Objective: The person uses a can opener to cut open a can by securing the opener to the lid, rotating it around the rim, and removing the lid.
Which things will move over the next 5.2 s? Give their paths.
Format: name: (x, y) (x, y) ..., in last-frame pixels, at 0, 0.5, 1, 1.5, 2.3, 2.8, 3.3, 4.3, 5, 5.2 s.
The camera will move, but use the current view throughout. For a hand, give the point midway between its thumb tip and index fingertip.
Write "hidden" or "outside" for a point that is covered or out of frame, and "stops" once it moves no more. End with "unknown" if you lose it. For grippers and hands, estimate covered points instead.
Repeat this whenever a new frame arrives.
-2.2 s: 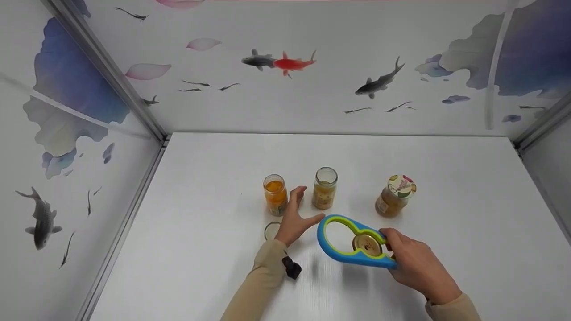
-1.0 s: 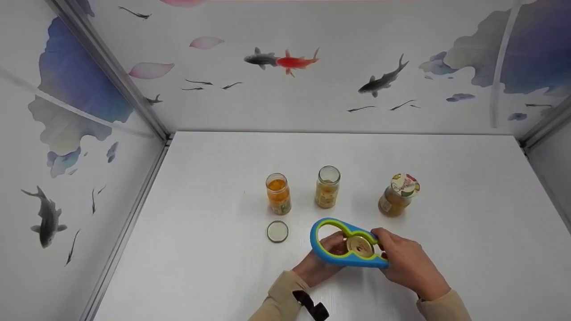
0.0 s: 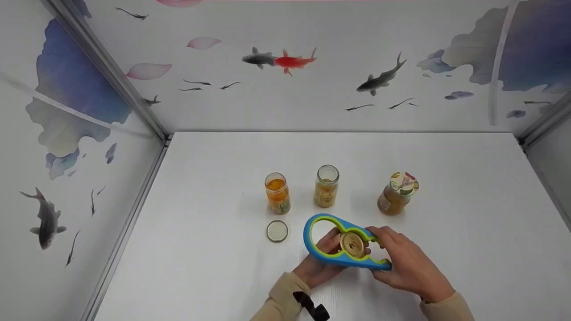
blue and green jar opener: (344, 242) (347, 247) (349, 248) (358, 246) (362, 248) (365, 248) (366, 247) (402, 251) (428, 262) (429, 265)
gold metal lid with silver underside: (352, 244) (355, 250) (347, 246) (333, 233) (331, 230) hidden hidden (325, 228) stops
left hand: (351, 228) (353, 236) (351, 241) (342, 232) (337, 227) (338, 225) (341, 224) (370, 216) (395, 199) (397, 198)
right hand: (370, 251) (370, 254) (372, 255) (382, 255) (387, 259) (389, 259) (391, 258) (423, 269) (447, 282) (448, 284)

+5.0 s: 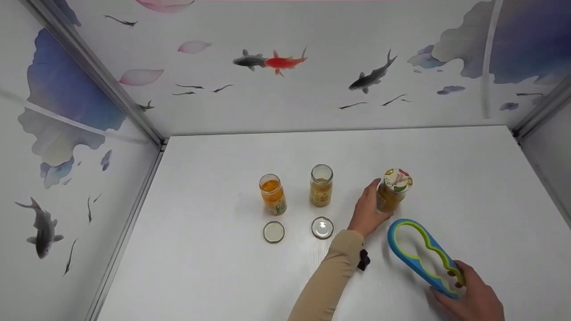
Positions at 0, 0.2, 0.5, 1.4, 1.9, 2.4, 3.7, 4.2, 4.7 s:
blue and green jar opener: (425, 258) (426, 260) (429, 264) (429, 265) (431, 265) (434, 265) (420, 239) (381, 232) (373, 229)
wide glass jar with amber contents: (390, 194) (391, 194) (394, 192) (388, 200) (388, 202) (382, 204) (370, 222) (375, 233) (377, 238)
white lid with colorful print: (398, 179) (398, 180) (397, 179) (391, 189) (390, 191) (384, 194) (373, 213) (380, 225) (382, 231)
left hand: (390, 196) (393, 194) (397, 191) (394, 200) (393, 201) (389, 204) (381, 222) (387, 230) (386, 237)
right hand: (444, 277) (445, 279) (449, 283) (449, 286) (451, 285) (455, 286) (444, 258) (409, 247) (400, 241)

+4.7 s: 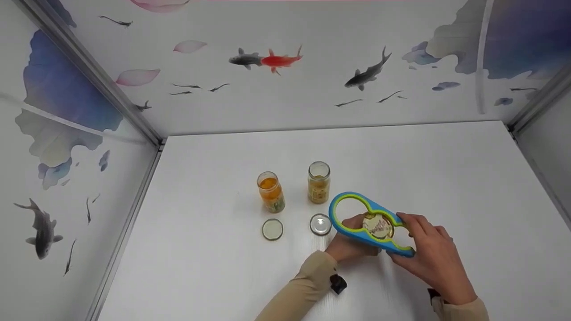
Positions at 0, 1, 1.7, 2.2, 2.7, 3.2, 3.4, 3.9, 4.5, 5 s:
blue and green jar opener: (370, 224) (364, 225) (366, 238) (367, 251) (387, 242) (405, 240) (409, 242) (416, 244) (417, 250) (418, 252)
wide glass jar with amber contents: (374, 233) (371, 236) (373, 246) (369, 254) (368, 250) (362, 242) (358, 236) (361, 216) (366, 199) (372, 193)
white lid with colorful print: (378, 226) (375, 228) (378, 239) (380, 248) (400, 240) (419, 242) (423, 245) (431, 248) (430, 254) (432, 255)
left hand: (384, 232) (381, 233) (383, 249) (383, 258) (379, 258) (374, 248) (373, 241) (373, 218) (376, 203) (381, 198)
right hand: (397, 235) (389, 233) (388, 240) (389, 246) (404, 241) (426, 245) (432, 247) (438, 252) (438, 258) (439, 260)

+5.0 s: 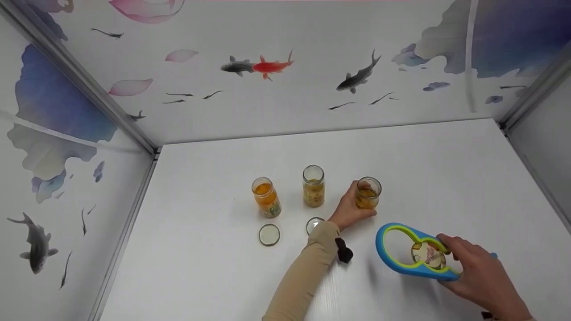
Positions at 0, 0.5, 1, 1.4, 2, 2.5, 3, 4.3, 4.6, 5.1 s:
blue and green jar opener: (415, 252) (412, 256) (408, 257) (406, 255) (388, 252) (374, 249) (362, 247) (366, 245) (378, 237) (392, 236)
white lid with colorful print: (428, 255) (425, 259) (421, 260) (418, 258) (399, 254) (385, 252) (374, 248) (366, 245) stops
left hand: (377, 199) (379, 192) (370, 186) (362, 195) (367, 232) (376, 242) (371, 239) (369, 240) (369, 242) (375, 244)
right hand: (436, 260) (431, 263) (426, 264) (425, 262) (407, 257) (393, 254) (383, 251) (386, 249) (401, 244) (414, 245)

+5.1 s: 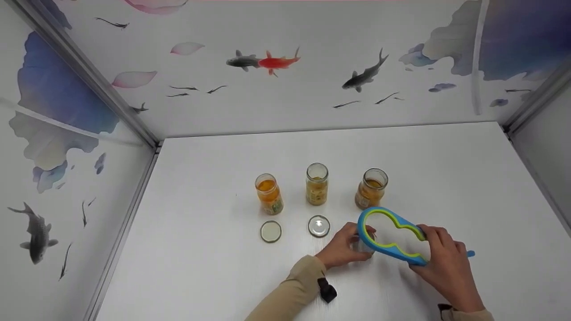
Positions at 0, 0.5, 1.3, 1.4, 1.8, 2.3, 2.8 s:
blue and green jar opener: (393, 236) (401, 238) (410, 233) (413, 230) (418, 219) (408, 208) hidden
white lid with colorful print: (366, 241) (371, 231) (367, 227) stops
left hand: (376, 243) (378, 235) (373, 226) (371, 228) (364, 232) (360, 236) unknown
right hand: (416, 246) (423, 251) (429, 250) (431, 248) (435, 238) (424, 223) unknown

